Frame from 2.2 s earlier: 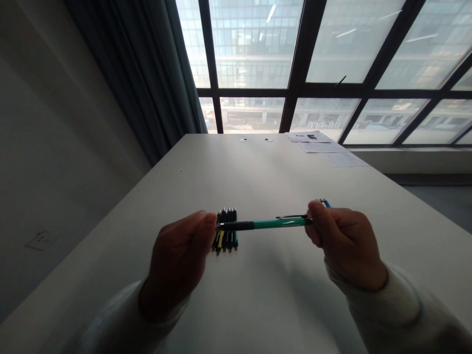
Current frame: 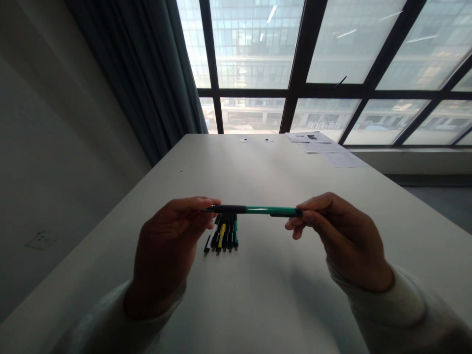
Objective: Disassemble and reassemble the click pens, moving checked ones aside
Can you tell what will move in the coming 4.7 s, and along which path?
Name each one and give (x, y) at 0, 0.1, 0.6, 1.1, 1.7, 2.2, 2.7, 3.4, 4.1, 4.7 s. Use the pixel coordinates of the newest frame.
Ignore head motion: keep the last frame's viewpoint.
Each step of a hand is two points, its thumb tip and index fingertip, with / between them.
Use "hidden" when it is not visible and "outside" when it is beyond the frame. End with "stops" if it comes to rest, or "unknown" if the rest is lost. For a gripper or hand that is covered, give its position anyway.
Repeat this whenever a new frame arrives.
green click pen barrel: (256, 209) (256, 210) (237, 220) (255, 245) (264, 255) (261, 263) (261, 265) (264, 263) (265, 258) hidden
silver pen tip cone: (210, 208) (210, 209) (206, 208) (241, 233) (270, 254) (275, 249) (276, 249) (277, 249) (275, 249) (281, 246)
left hand: (212, 213)/(207, 206) (212, 213)/(207, 205) (223, 220)/(231, 208) (259, 251)/(265, 244) (264, 256)/(264, 266) (271, 250)/(266, 266) (272, 252)/(266, 268) (273, 252)/(266, 268) (272, 252)/(267, 267) (271, 250)/(270, 259)
right hand: (307, 215)/(303, 212) (308, 216)/(304, 210) (268, 243)/(269, 239) (270, 240)/(273, 254) (270, 255)/(270, 262) (273, 251)/(270, 250) (272, 253)/(270, 249) (274, 256)/(272, 251) (274, 254)/(274, 247) (280, 251)/(281, 248)

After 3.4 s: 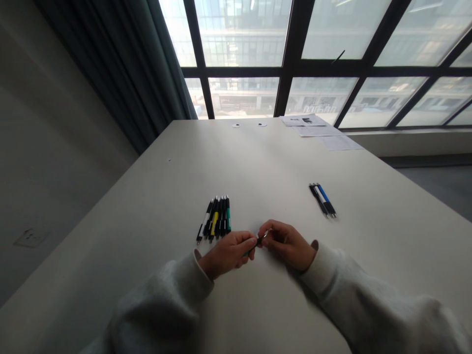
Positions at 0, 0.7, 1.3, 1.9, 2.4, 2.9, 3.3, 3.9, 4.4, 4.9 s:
silver pen tip cone: (265, 235) (263, 235) (270, 232) (282, 243) (281, 242) hidden hidden hidden (283, 243) (283, 243)
thin ink refill: hidden hidden (257, 236) (258, 237) (258, 237) (265, 244) (270, 247) (269, 245) stops
small pen spring: hidden hidden hidden hidden hidden hidden hidden (284, 238) (302, 241) (299, 243)
left hand: (260, 238)/(254, 254) (260, 238)/(256, 252) (258, 236)/(258, 244) (259, 237)/(258, 246) (259, 238)/(258, 246) (265, 246)/(265, 257) (268, 249)/(268, 260) (264, 250)/(259, 262) (265, 245)/(259, 258) (266, 245)/(258, 260)
right hand: (261, 242)/(260, 236) (261, 240)/(262, 233) (268, 237)/(269, 233) (287, 248)/(280, 243) (285, 247)/(281, 242) (274, 250)/(265, 241) (278, 251)/(275, 250) (289, 242)/(289, 243) (305, 244)/(304, 247) (300, 252)/(292, 236)

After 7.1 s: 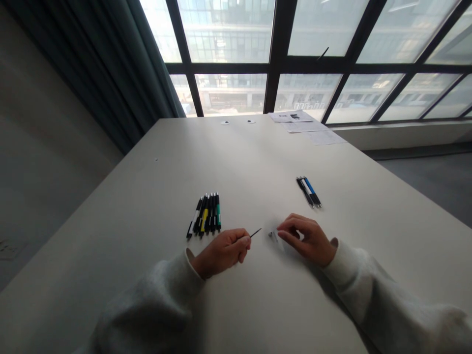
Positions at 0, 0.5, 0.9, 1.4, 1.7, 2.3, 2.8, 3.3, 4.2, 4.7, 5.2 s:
green click pen barrel: hidden (242, 275) (234, 267) (241, 255) (241, 257) (240, 260) (240, 260) (241, 257) (243, 259) stops
thin ink refill: (255, 233) (267, 248) (282, 248) (263, 246) (262, 244) (262, 252) (261, 248) (260, 245) (260, 249) (261, 250) (262, 253)
left hand: (253, 238)/(248, 252) (269, 251)/(266, 265) (251, 229)/(257, 239) (253, 230)/(253, 226) (255, 234)/(255, 227) (253, 234)/(254, 228) (253, 235)/(254, 229) (251, 236)/(249, 223) (246, 237)/(244, 233) (249, 237)/(246, 231) (237, 248)/(228, 258)
right hand: (279, 236)/(278, 234) (271, 246)/(268, 244) (287, 231)/(287, 235) (264, 252)/(266, 258) (261, 249)/(263, 256) (260, 274)/(256, 262) (261, 268)/(255, 257) (266, 266)/(256, 256) (263, 275)/(259, 272) (265, 277)/(261, 273) (293, 233)/(298, 240)

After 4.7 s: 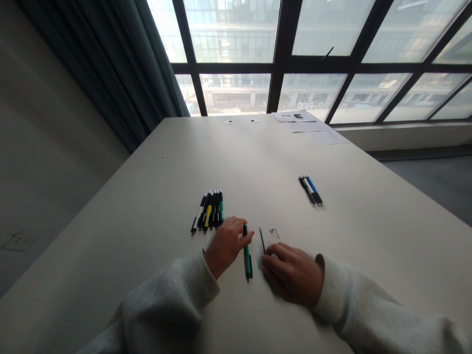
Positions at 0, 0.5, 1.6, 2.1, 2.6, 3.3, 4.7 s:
green click pen barrel: (247, 253) (247, 253) (247, 253) (247, 253) (247, 253) (232, 235) (255, 223)
thin ink refill: (263, 245) (263, 248) (263, 248) (263, 248) (263, 248) (254, 243) (289, 173)
left hand: (252, 232)/(249, 226) (240, 241)/(232, 250) (229, 260)/(220, 273) (229, 263)/(221, 275) (242, 240)/(235, 248) (235, 228)/(235, 226) (261, 226)/(260, 214)
right hand: (267, 269)/(263, 265) (295, 228)/(299, 235) (295, 236)/(307, 245) (295, 240)/(306, 250) (276, 255)/(284, 259) (263, 252)/(262, 252) (278, 183)/(278, 179)

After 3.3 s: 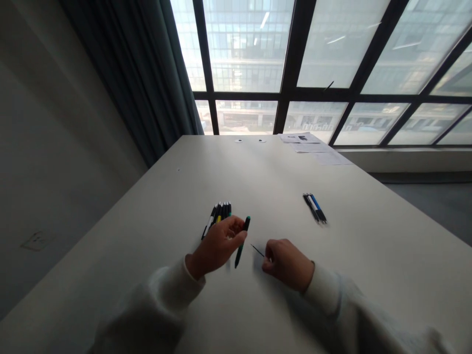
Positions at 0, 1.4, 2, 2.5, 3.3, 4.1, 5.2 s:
green click pen barrel: (242, 242) (264, 231) stops
thin ink refill: (260, 253) (294, 188) (269, 204) (270, 205) (273, 212) stops
small pen spring: (283, 246) (283, 246) (283, 246) (282, 233) (280, 203) (276, 212) (274, 213)
left hand: (248, 232)/(247, 231) (270, 229)/(270, 220) (268, 225)/(266, 216) (268, 225)/(265, 217) (267, 226)/(270, 220) (268, 228)/(271, 222) (271, 229)/(271, 223)
right hand: (270, 259)/(269, 259) (285, 195)/(285, 192) (286, 229)/(281, 219) (285, 247)/(282, 241) (290, 198)/(293, 192) (282, 209)/(282, 203) (281, 248)/(274, 242)

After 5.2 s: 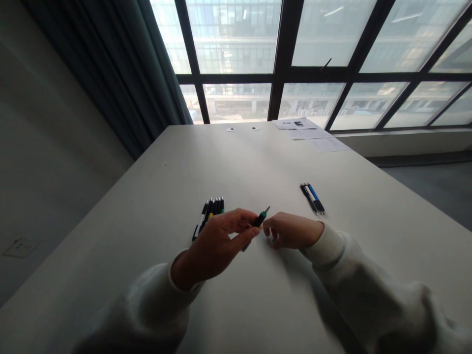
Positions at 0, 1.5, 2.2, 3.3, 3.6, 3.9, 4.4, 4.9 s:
green click pen barrel: (254, 227) (246, 224) (246, 224) (247, 222) (240, 218) (240, 221) (239, 215) (235, 198)
silver pen tip cone: hidden (270, 212) (269, 214) (272, 215) (267, 207) (266, 211) (266, 212) (276, 196)
left hand: (261, 233)/(261, 225) (251, 227)/(259, 218) (251, 228)/(260, 217) (252, 224)/(257, 216) (246, 222)/(250, 213) (247, 223)/(248, 214) (246, 219)/(247, 210) (223, 198)/(224, 190)
right hand: (275, 246)/(268, 240) (275, 218)/(268, 214) (274, 219)/(266, 217) (266, 205)/(276, 226) (270, 212)/(266, 204) (266, 215)/(270, 219) (264, 220)/(265, 216) (274, 205)/(276, 201)

